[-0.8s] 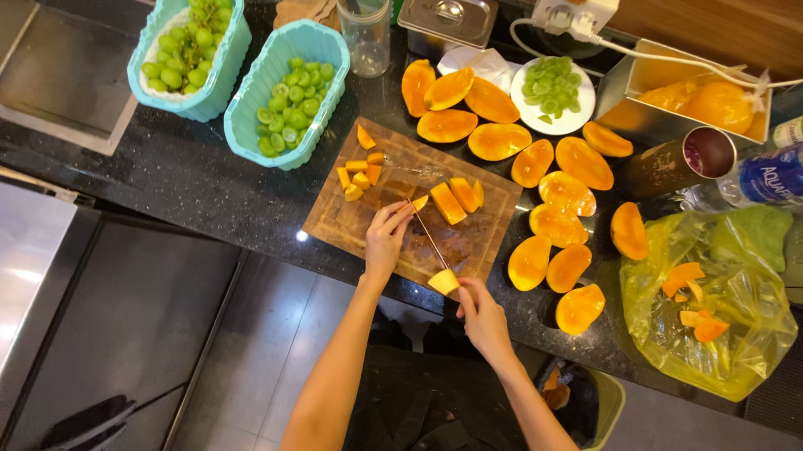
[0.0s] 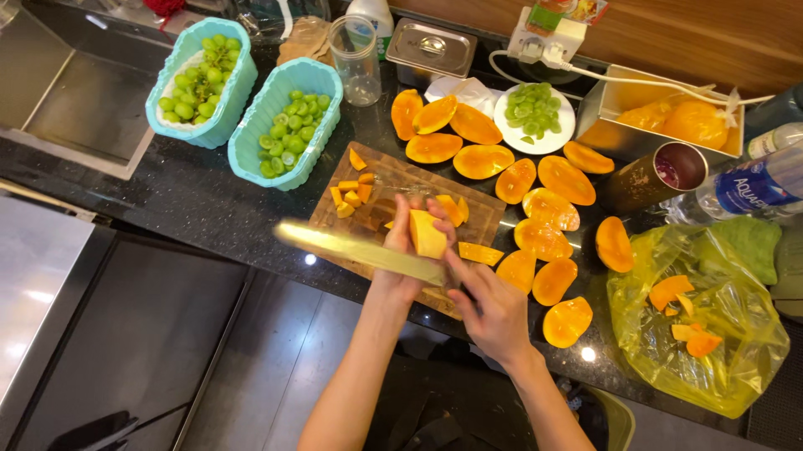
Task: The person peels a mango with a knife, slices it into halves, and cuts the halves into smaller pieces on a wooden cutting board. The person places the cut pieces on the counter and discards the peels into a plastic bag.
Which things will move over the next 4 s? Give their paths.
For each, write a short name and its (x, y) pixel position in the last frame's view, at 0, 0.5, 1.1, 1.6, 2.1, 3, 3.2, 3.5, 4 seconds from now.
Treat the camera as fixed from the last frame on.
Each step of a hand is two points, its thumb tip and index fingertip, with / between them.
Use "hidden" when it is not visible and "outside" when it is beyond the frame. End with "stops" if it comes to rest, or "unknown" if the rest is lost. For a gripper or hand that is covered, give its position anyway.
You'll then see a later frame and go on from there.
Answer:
long kitchen knife: (383, 257) (369, 263) (363, 247) (363, 237) (383, 214) (459, 238) (449, 243) (444, 244) (441, 248)
thick mango chunk: (427, 233) (420, 240) (418, 256) (409, 265) (419, 262) (374, 188) stops
small mango wedge: (390, 224) (390, 224) (390, 224) (390, 224) (399, 214) (408, 203) (416, 213) stops
curled mango peel strip: hidden hidden (425, 260) (417, 267) (432, 262) (463, 278) (454, 279) (454, 279) (448, 272)
left hand: (393, 197)/(414, 206) (388, 207)/(407, 219) (387, 205)/(411, 229) (352, 203)/(412, 245) (375, 221)/(446, 217) (413, 210)/(404, 194) (423, 226)/(410, 202) (414, 222)/(417, 208) (410, 225)/(413, 211)
right hand: (453, 291)/(453, 254) (447, 291)/(435, 262) (450, 287)/(443, 252) (446, 282)/(439, 245) (452, 266)/(446, 236) (483, 289)/(477, 284) (473, 288)/(472, 283) (474, 287)/(473, 283) (465, 288)/(467, 286)

